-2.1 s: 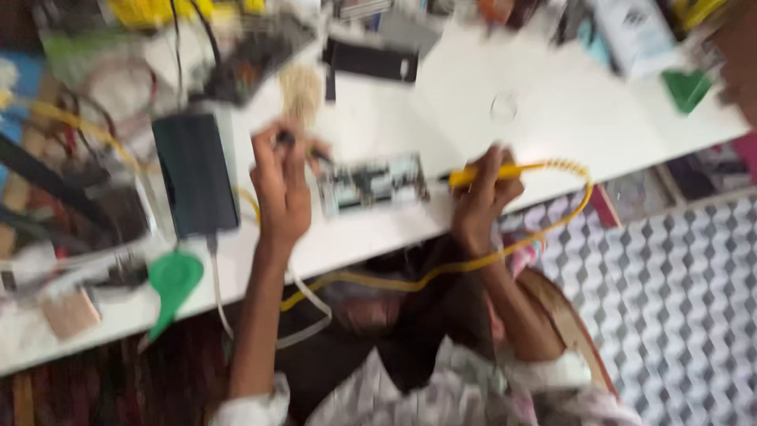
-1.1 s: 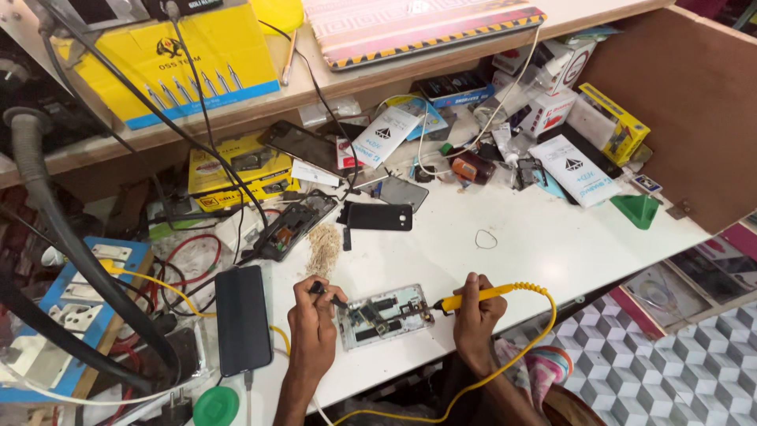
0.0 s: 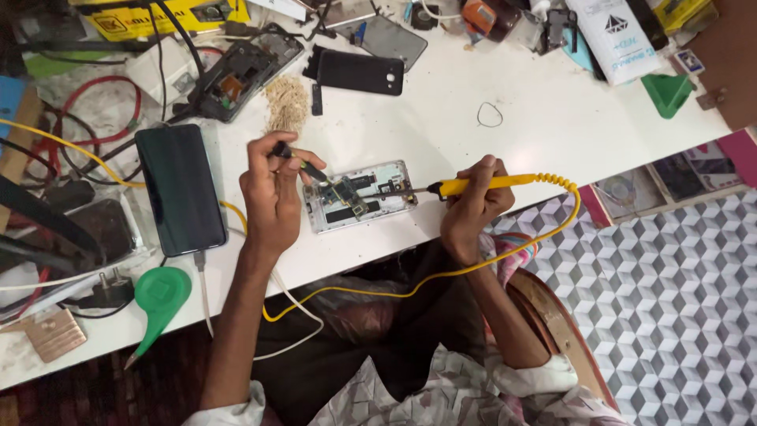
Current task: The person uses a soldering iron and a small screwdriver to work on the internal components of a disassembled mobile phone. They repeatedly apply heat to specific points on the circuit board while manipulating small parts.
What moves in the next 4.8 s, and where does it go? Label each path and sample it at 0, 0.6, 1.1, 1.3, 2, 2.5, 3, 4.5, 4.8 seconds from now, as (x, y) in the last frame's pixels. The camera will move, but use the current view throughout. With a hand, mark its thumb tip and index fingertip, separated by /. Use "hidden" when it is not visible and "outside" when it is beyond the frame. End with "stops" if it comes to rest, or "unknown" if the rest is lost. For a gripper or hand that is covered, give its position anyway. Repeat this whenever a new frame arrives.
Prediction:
yellow soldering iron: (457, 187) (456, 190) (449, 192) (448, 192) (418, 181) (424, 176) (422, 162) (453, 189) (453, 193)
left hand: (297, 157)/(292, 141) (301, 158)/(298, 142) (293, 158)/(291, 139) (291, 158)/(290, 139) (286, 160)/(285, 141) (281, 160)/(276, 142) (287, 161)/(284, 143) (293, 165)/(289, 137) (297, 162)/(290, 135)
right hand: (489, 163)/(463, 184) (489, 161)/(464, 179) (486, 163)/(461, 183) (483, 163)/(462, 187) (414, 148)/(420, 178) (415, 149)/(428, 180) (427, 122)/(435, 158) (482, 173)/(461, 184) (479, 171)/(460, 185)

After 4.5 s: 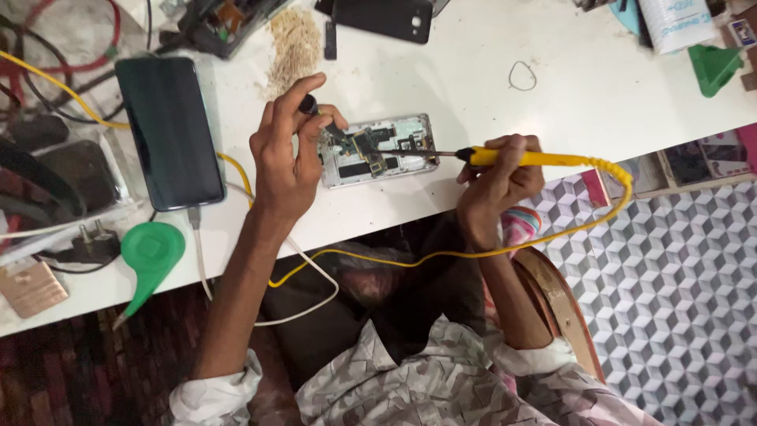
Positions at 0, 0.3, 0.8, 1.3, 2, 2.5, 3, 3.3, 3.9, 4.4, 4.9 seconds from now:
yellow soldering iron: (487, 156) (487, 161) (488, 157) (486, 158) (491, 154) (498, 164) (474, 135) (476, 149) (486, 157) stops
right hand: (524, 141)/(496, 151) (522, 139)/(494, 153) (522, 140)/(495, 151) (520, 140)/(492, 154) (518, 135)/(489, 152) (504, 138)/(481, 154) (465, 111)/(461, 137) (500, 115)/(477, 139) (521, 133)/(497, 148) (523, 137)/(496, 150) (518, 135)/(490, 151)

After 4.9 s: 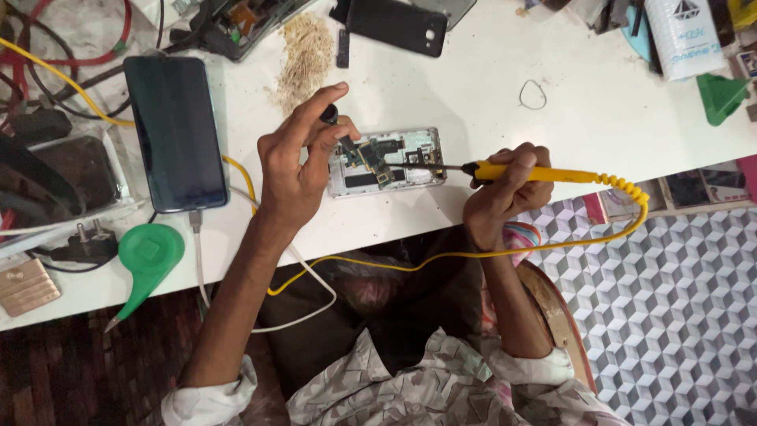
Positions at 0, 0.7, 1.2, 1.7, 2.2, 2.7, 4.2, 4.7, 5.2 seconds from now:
yellow soldering iron: (493, 172) (489, 176) (491, 176) (491, 180) (493, 180) (493, 177) (492, 179) (635, 274) (614, 249)
left hand: (340, 124)/(339, 86) (335, 123)/(334, 85) (332, 122)/(332, 83) (330, 126)/(335, 87) (338, 127)/(336, 86) (335, 124)/(333, 85) (332, 122)/(325, 83) (331, 117)/(324, 79) (336, 119)/(324, 90)
right hand: (532, 156)/(501, 168) (528, 160)/(500, 169) (532, 163)/(500, 169) (521, 163)/(495, 176) (526, 164)/(497, 173) (528, 161)/(497, 169) (530, 163)/(498, 172) (650, 260)/(681, 297) outside

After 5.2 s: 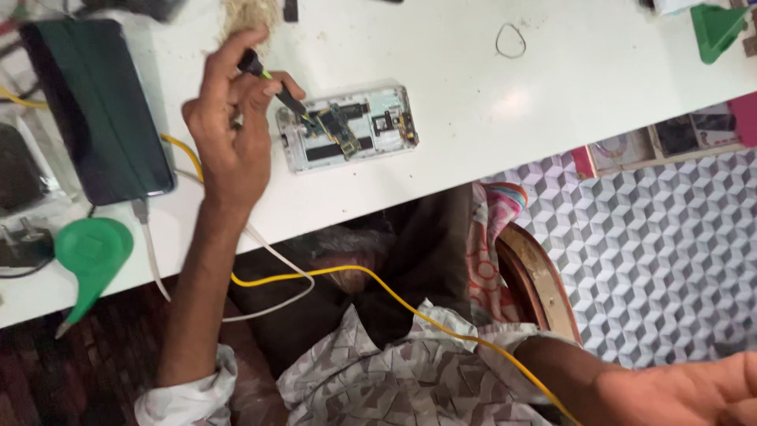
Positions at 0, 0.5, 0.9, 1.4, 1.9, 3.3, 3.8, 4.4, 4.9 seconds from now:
yellow soldering iron: (597, 203) (578, 181) (509, 119) (490, 120) (469, 126) (467, 128) (466, 129) (454, 126) (434, 92)
left hand: (276, 74)/(257, 39) (274, 69)/(258, 36) (274, 72)/(260, 24) (276, 67)/(260, 26) (273, 74)/(257, 23) (277, 78)/(261, 28) (280, 84)/(267, 25) (272, 82)/(261, 20) (272, 77)/(262, 19)
right hand: outside (630, 200)/(596, 173) (556, 107)/(517, 109) (539, 105)/(510, 116) (513, 107)/(484, 117) (508, 110)/(479, 122) (510, 113)/(480, 122) (470, 96)/(454, 117) (424, 73)/(428, 87)

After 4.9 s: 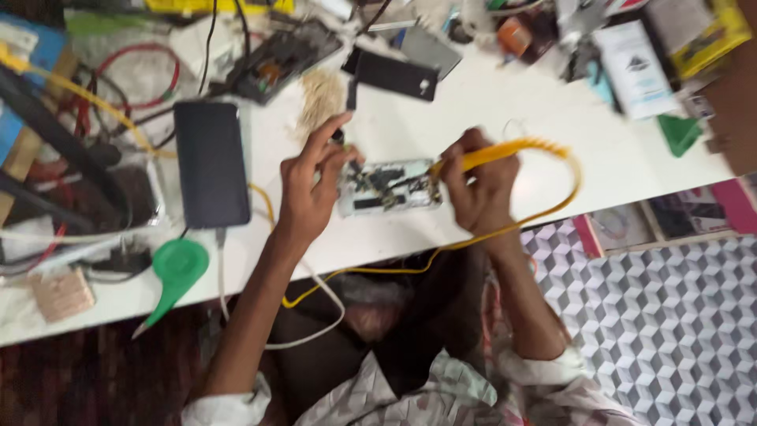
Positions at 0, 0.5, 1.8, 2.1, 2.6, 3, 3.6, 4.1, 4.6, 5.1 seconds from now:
yellow soldering iron: (459, 162) (465, 162) (477, 192) (482, 197) (482, 202) (475, 195) (475, 205) (479, 207) (481, 201) (474, 203)
left hand: (344, 150)/(345, 114) (352, 143)/(348, 104) (349, 145)/(353, 106) (343, 141)/(350, 101) (351, 149)/(360, 113) (344, 155)/(354, 117) (342, 154)/(352, 119) (355, 142)/(360, 109) (345, 143)/(349, 109) (343, 144)/(349, 108)
right hand: (452, 149)/(454, 159) (463, 138)/(464, 157) (508, 178)/(486, 190) (513, 186)/(492, 198) (509, 192)/(487, 199) (505, 188)/(482, 196) (504, 193)/(480, 201) (504, 195)/(478, 203) (512, 195)/(489, 205) (511, 190)/(486, 198)

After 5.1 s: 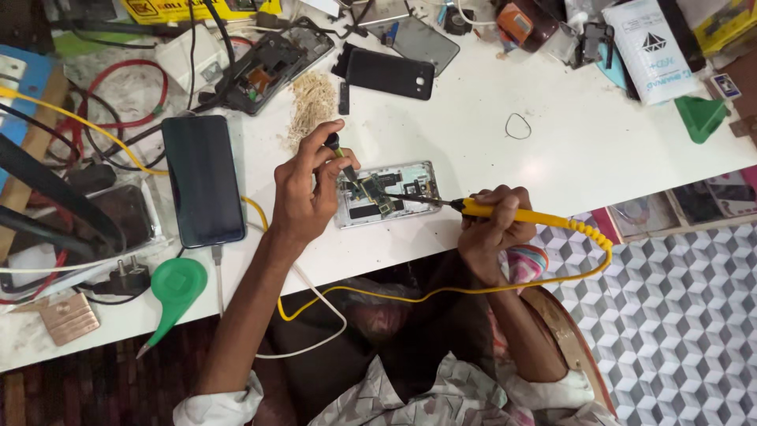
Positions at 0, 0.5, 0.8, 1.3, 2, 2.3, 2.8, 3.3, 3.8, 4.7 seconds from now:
left hand: (335, 154)/(336, 117) (337, 150)/(339, 114) (338, 147)/(338, 110) (340, 151)/(336, 113) (335, 151)/(338, 107) (339, 149)/(336, 104) (332, 146)/(330, 108) (334, 151)/(327, 110) (352, 160)/(325, 111) (356, 166)/(326, 118)

